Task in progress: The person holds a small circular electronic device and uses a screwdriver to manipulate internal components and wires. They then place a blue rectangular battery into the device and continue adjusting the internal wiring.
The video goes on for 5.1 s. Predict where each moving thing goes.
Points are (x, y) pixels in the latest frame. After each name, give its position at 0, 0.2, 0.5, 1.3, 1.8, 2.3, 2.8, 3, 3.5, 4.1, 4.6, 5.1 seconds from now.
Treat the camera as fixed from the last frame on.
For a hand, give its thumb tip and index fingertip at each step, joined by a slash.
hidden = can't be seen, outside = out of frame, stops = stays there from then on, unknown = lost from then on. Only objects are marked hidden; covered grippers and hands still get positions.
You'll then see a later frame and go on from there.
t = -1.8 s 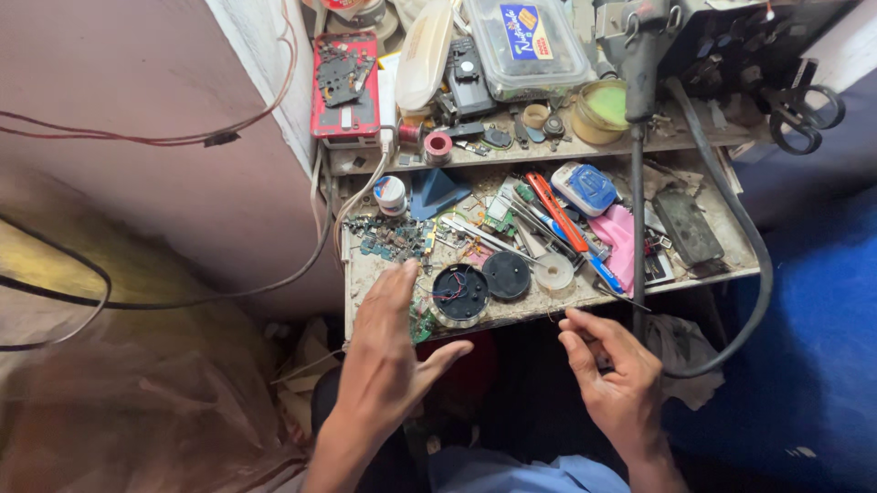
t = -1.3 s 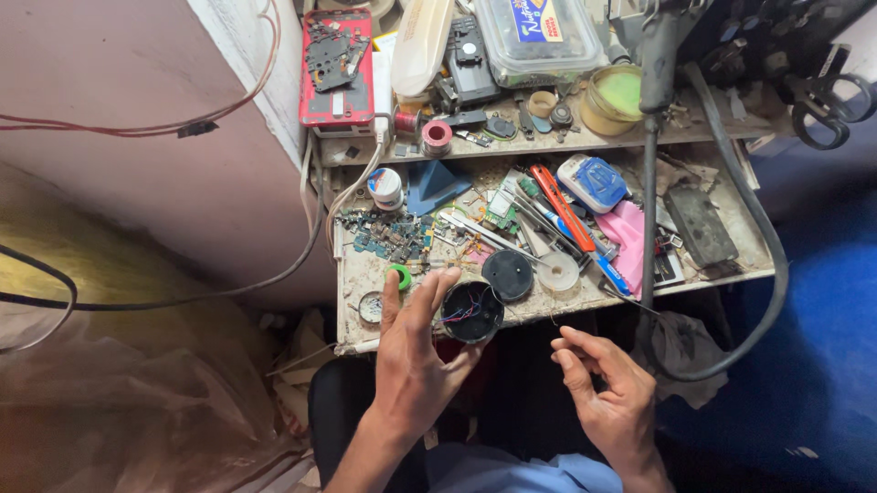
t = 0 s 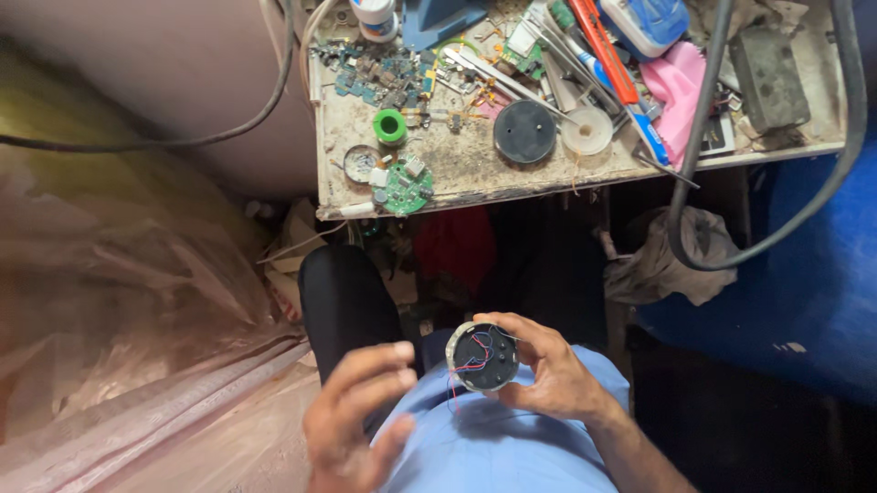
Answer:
round black electronic device with wires: (482, 357) (487, 358) (486, 361) (489, 344) (491, 344) (495, 342) (492, 347) (490, 349) stops
left hand: (429, 427)/(419, 374) (487, 395)/(474, 320) (478, 348)/(479, 328) (475, 423)/(461, 399) (498, 435)/(492, 414) (476, 424)/(470, 405) (464, 376)/(465, 347) (454, 364)/(451, 345) (425, 330)/(414, 314) (408, 337)/(392, 313) (475, 369)/(456, 337) (449, 385)/(441, 336)
right hand: (494, 394)/(479, 322) (499, 393)/(481, 322) (503, 392)/(479, 327) (499, 376)/(492, 308) (495, 373)/(497, 307) (496, 373)/(501, 306) (495, 379)/(495, 311) (494, 383)/(491, 313) (497, 385)/(492, 314) (496, 386)/(491, 314) (494, 382)/(487, 312) (498, 390)/(487, 317)

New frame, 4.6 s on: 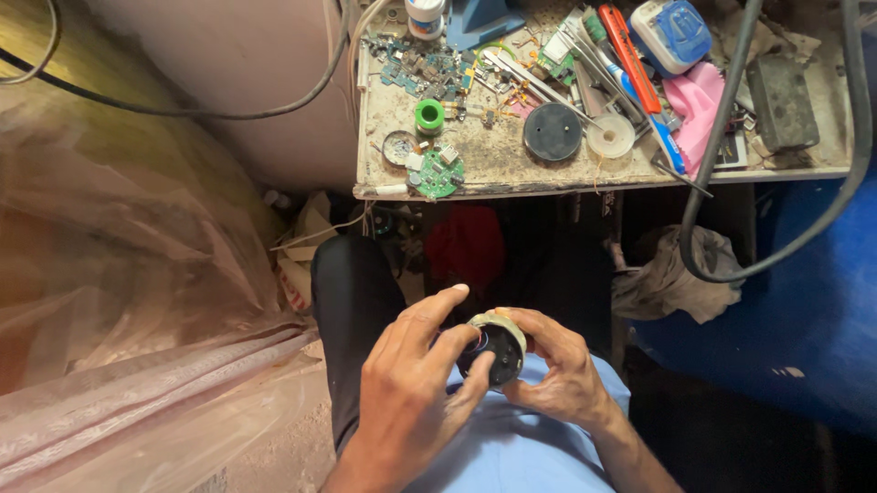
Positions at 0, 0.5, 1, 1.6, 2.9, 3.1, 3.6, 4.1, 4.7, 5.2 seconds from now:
round black electronic device with wires: (495, 351) (492, 352) (488, 356) (490, 360) (492, 373) stops
left hand: (487, 359)/(472, 325) (461, 372)/(456, 324) (448, 344)/(444, 331) (441, 331)/(439, 325) (463, 379)/(472, 362) (458, 372)/(468, 355) (455, 343)/(463, 324) (447, 348)/(450, 332) (399, 322)/(400, 308) (368, 332)/(350, 293)
right hand: (498, 381)/(497, 312) (501, 388)/(496, 316) (499, 394)/(491, 321) (507, 396)/(491, 322) (507, 416)/(483, 344) (506, 415)/(482, 344) (500, 414)/(484, 340) (500, 409)/(485, 338) (504, 417)/(481, 343) (507, 415)/(480, 341)

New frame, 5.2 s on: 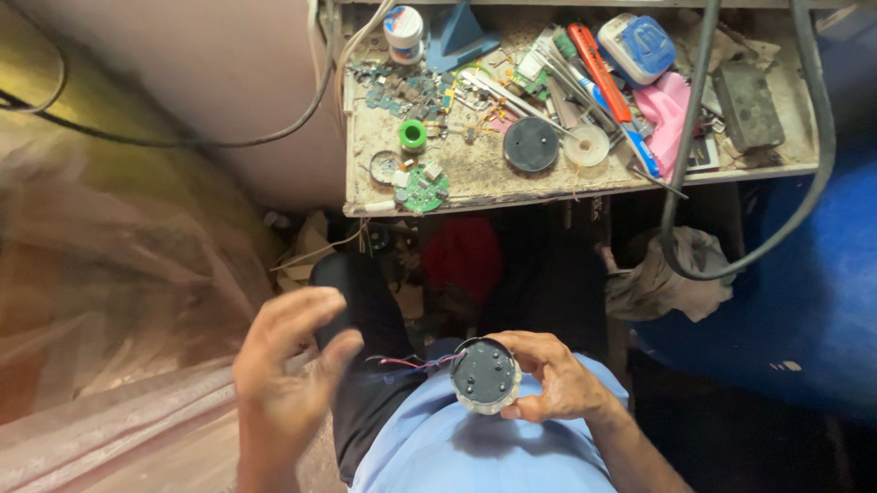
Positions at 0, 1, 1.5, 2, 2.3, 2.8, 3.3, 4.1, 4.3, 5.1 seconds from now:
round black electronic device with wires: (485, 374) (486, 374) (472, 369) (466, 360) (464, 352) (464, 338) (447, 333) (449, 330) (444, 333) (452, 343)
small silver screwdriver: hidden hidden hidden hidden hidden hidden hidden (739, 61) (646, 197) (504, 365)
left hand: (364, 341)/(345, 304) (440, 363)/(440, 353) (495, 420)/(441, 310) (493, 386)/(456, 315) (492, 377)/(458, 312) (491, 365)/(458, 297) (480, 359)/(443, 291) (478, 350)/(440, 288) (473, 348)/(434, 292) (465, 363)/(438, 309)
right hand: (505, 418)/(477, 347) (520, 406)/(473, 341) (500, 398)/(460, 345) (490, 388)/(458, 336) (488, 383)/(462, 334) (647, 145)/(650, 130) (671, 104)/(668, 90) (754, 79)/(743, 67) (665, 216)/(669, 184) (499, 383)/(512, 359)

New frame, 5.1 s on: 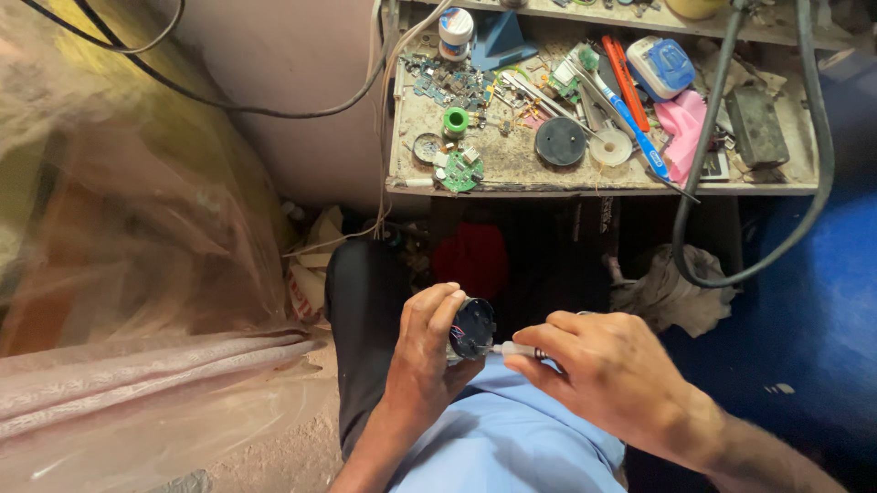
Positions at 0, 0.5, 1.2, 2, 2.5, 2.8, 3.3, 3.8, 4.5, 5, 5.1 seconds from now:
small silver screwdriver: (521, 351) (501, 352) (487, 336) (493, 348) (493, 347) (484, 348) (483, 348) (487, 347) (495, 342) (497, 335) (499, 334)
right hand: (515, 367)/(528, 346) (502, 366)/(532, 360) (492, 354)/(522, 349) (490, 365)/(507, 346) (483, 359)/(509, 343) (494, 359)/(511, 350) (496, 360)/(511, 348) (487, 361)/(512, 347) (488, 361)/(510, 338) (493, 353)/(514, 331) (494, 347)/(524, 331)

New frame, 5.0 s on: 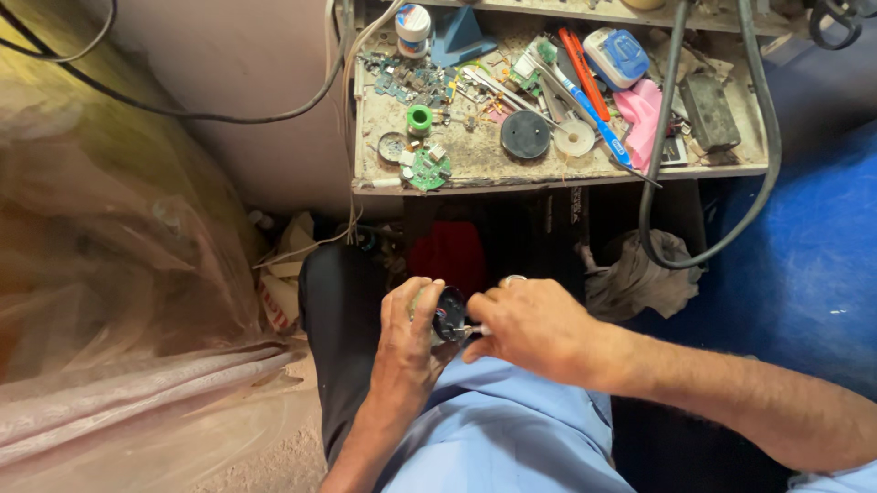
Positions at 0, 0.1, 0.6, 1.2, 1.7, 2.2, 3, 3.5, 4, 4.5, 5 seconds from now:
small silver screwdriver: (474, 329) (476, 328) (487, 323) (497, 317) (487, 317) (484, 316) (493, 311) (495, 312) (485, 306) stops
left hand: (456, 343)/(441, 281) (458, 343)/(443, 280) (455, 344)/(442, 278) (470, 331)/(441, 272) (459, 340)/(443, 273) (460, 337)/(443, 270) (466, 328)/(446, 264) (469, 326)/(443, 262) (464, 329)/(440, 266) (463, 333)/(445, 269) (458, 326)/(441, 269)
right hand: (471, 347)/(490, 324) (472, 341)/(500, 323) (476, 344)/(483, 314) (493, 336)/(496, 315) (479, 329)/(495, 313) (479, 335)/(488, 313) (485, 331)/(494, 304) (497, 331)/(493, 309) (466, 322)/(476, 313) (471, 322)/(471, 318) (465, 320)/(467, 322)

